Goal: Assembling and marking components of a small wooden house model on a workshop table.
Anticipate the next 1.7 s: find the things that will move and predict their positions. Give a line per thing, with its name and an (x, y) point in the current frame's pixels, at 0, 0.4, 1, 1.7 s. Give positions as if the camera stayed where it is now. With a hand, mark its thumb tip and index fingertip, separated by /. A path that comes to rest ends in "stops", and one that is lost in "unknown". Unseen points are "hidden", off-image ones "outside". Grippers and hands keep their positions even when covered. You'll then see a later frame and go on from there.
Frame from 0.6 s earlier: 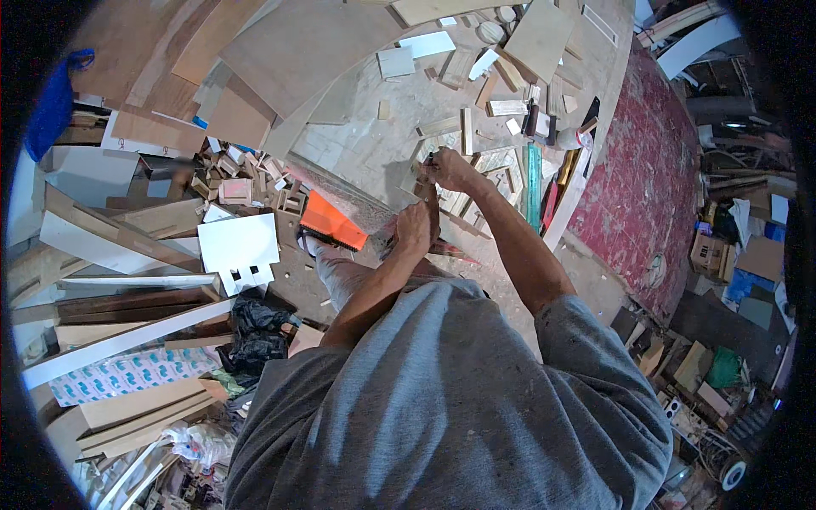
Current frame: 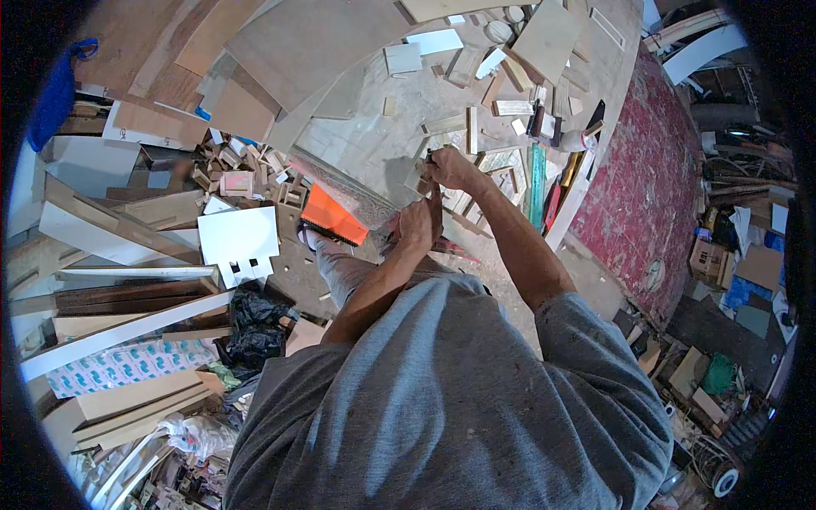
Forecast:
dark marking pen: (430, 156) (436, 156) (467, 174) (440, 186)
left hand: (429, 212)/(427, 208) (432, 215)/(430, 209) (424, 223)/(423, 215) (411, 207)/(396, 183)
right hand: (425, 165)/(439, 168) (431, 166)/(442, 168) (471, 175)/(466, 173) (431, 190)/(446, 176)

